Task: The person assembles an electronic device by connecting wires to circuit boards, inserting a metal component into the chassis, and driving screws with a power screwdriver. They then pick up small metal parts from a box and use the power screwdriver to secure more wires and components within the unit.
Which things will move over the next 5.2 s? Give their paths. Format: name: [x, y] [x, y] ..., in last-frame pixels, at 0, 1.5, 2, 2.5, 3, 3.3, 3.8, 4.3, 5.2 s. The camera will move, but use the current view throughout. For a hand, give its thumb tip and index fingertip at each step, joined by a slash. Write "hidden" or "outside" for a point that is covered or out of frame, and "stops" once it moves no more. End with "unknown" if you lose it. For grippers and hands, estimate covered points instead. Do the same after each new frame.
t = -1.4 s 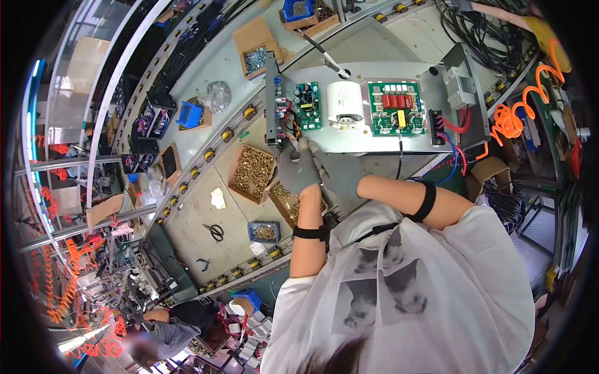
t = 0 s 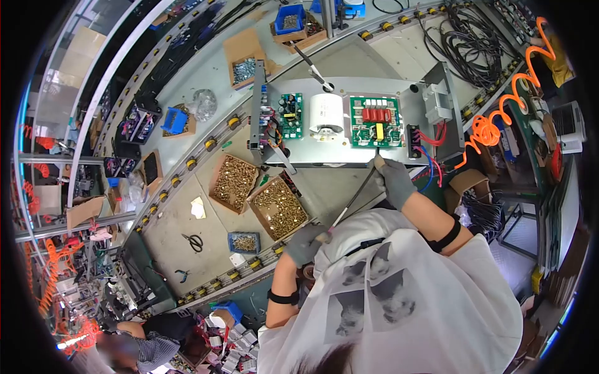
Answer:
blue wire with pink sleeve: [431, 172] [446, 135] [456, 127] [427, 158] [442, 135] [433, 144] stops
black wire with ring terminal: [359, 191] [402, 139] stops
left hand: [323, 237]/[329, 235] [332, 157]/[336, 156] [318, 183]/[322, 183] [300, 207]/[302, 207] [257, 210]/[255, 208] [240, 196]/[232, 196] [243, 201]/[241, 199] [243, 202]/[242, 200] [272, 203]/[278, 196]
right hand: [377, 159]/[370, 169] [439, 146]/[436, 141] [452, 126]/[446, 134] [433, 140]/[417, 136] [414, 160]/[419, 143] [415, 164]/[425, 147] [415, 170]/[422, 163] [420, 184]/[426, 176] [445, 184]/[462, 182]

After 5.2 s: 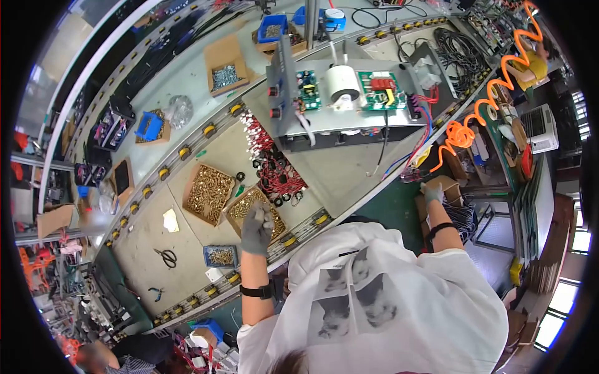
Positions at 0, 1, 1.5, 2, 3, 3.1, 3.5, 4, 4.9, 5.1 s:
red and gray power screwdriver: hidden [432, 186] [333, 215] [326, 213] [324, 204] [327, 206] [346, 213] [377, 227] [415, 227] [439, 220]
left hand: [257, 208]/[263, 202] [268, 225]/[270, 227] [314, 214]/[321, 204] [272, 200]/[275, 196] [208, 197]/[206, 197] [202, 196]/[202, 197] [196, 197]/[196, 191] [314, 199]/[326, 198] [373, 176]/[376, 178] [410, 163]/[403, 153]
right hand: [422, 185]/[439, 183] [439, 181]/[437, 173] [363, 224]/[355, 220] [341, 234]/[329, 221] [334, 225]/[328, 212] [338, 227]/[332, 215] [357, 236]/[351, 224] [386, 253]/[384, 231] [419, 252]/[418, 237] [437, 242]/[433, 234]

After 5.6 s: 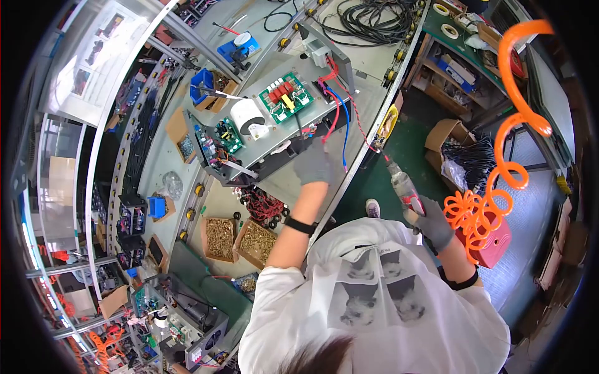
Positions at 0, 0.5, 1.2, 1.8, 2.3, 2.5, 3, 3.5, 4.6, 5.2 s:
red and gray power screwdriver: [408, 194] [387, 200] [366, 212] [357, 217] [318, 196] [297, 175] [289, 165] [281, 166] [281, 169] [274, 167]
red wire with pink sleeve: [334, 122] [319, 133] [322, 140] [328, 146] [312, 137] [301, 126] [294, 123] [298, 118] [293, 125] [293, 125]
left hand: [326, 147]/[320, 142] [301, 172]/[311, 174] [302, 182]/[300, 176] [302, 195]/[307, 179] [275, 168]/[280, 163] [256, 142]/[261, 140] [253, 129]/[250, 125] [269, 124]/[263, 122] [258, 118]/[263, 110] [255, 111]/[250, 101]
right hand: [406, 215]/[407, 210] [390, 222]/[396, 206] [372, 239]/[383, 220] [361, 241]/[373, 229] [320, 217]/[328, 207] [295, 195]/[307, 183] [283, 184]/[300, 172] [275, 184]/[292, 171] [274, 184]/[286, 181] [267, 176]/[279, 179]

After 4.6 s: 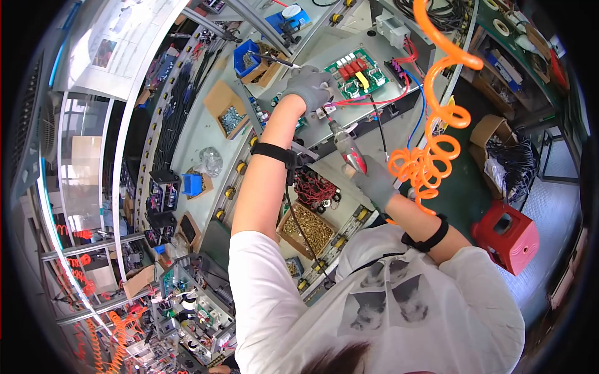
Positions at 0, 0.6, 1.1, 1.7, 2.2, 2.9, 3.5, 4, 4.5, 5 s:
red and gray power screwdriver: [351, 153] [343, 150] [346, 154] [365, 209] [352, 225] [351, 227] [434, 164] [475, 52] outside [344, 1]
blue wire with pink sleeve: [422, 112] hidden hidden hidden hidden hidden [421, 130] [404, 138] [373, 59] [377, 72]
left hand: [328, 94]/[332, 86] [324, 86]/[317, 75] [314, 131]/[313, 110] [303, 208]/[296, 199] [298, 221]/[293, 216] [298, 220]/[296, 208] [399, 145]/[417, 160] [388, 186]/[391, 182] [295, 100]/[334, 87] [314, 34]/[335, 41]
right hand: [344, 170]/[354, 167] [336, 161]/[345, 164] [336, 167]/[347, 166] [369, 228]/[373, 213] [359, 244]/[364, 225] [357, 249]/[360, 226] [432, 192]/[429, 174] [483, 61]/[472, 65] outside [367, 4]/outside

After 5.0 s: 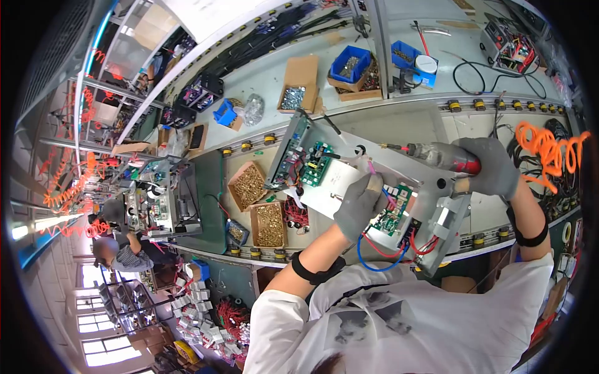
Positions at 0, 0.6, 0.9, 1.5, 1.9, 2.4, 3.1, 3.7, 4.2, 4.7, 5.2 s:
open metal welder chassis with circuit boards: [365, 194] [365, 194] [365, 194] [365, 194] [365, 194] [365, 194] [361, 195] [362, 195] [352, 183] [358, 183] [358, 181]
red and gray power screwdriver: [449, 158] [433, 160] [418, 152] [398, 138] [388, 132] [381, 127] [374, 121] [373, 126] [390, 125] stops
blue wire with pink sleeve: [365, 265] [363, 259] [368, 268] [381, 270] [379, 264] [381, 261] [356, 210] stops
left hand: [379, 175]/[392, 190] [366, 185]/[382, 207] [381, 182]/[391, 187] [389, 176]/[398, 178] [391, 171]/[399, 174] [398, 173]/[406, 177] [357, 184]/[327, 166] [362, 181]/[329, 164] [346, 174]/[330, 144] [361, 159]/[329, 140] [355, 163]/[332, 138]
right hand: [457, 189]/[459, 150] [448, 183]/[442, 149] [435, 171]/[430, 141] [418, 145]/[407, 130] [407, 140]/[398, 124] [401, 129]/[385, 115] [388, 118]/[376, 112] [389, 122]/[361, 116] [407, 124]/[385, 112] [406, 122]/[380, 111] [403, 123]/[388, 118]

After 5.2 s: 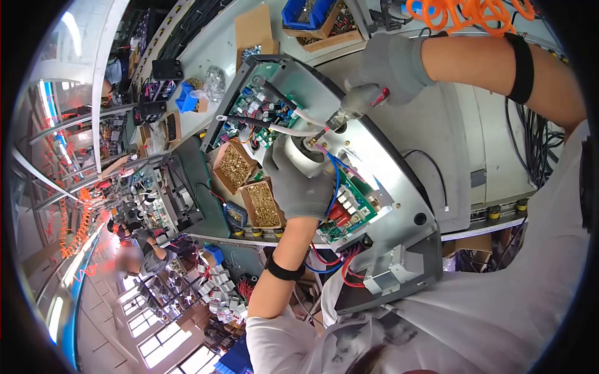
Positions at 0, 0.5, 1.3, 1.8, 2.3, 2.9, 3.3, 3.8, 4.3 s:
red and gray power screwdriver: [363, 99] [362, 100] [378, 335] [298, 347] [266, 355] [269, 343] [277, 351] [264, 353] [270, 355]
left hand: [323, 161]/[283, 137] [321, 159]/[279, 138] [363, 321]/[356, 315] [291, 332]/[305, 321] [265, 204]/[259, 197] [260, 202]/[261, 199] [253, 197]/[254, 196] [275, 267]/[290, 264] [281, 277]/[296, 281]
right hand: [390, 93]/[365, 87] [390, 97]/[357, 84] [405, 350]/[379, 342] [275, 363]/[304, 333] [257, 345]/[272, 343] [259, 337]/[273, 333] [267, 348]/[280, 339] outside/[280, 371] outside/[283, 369]

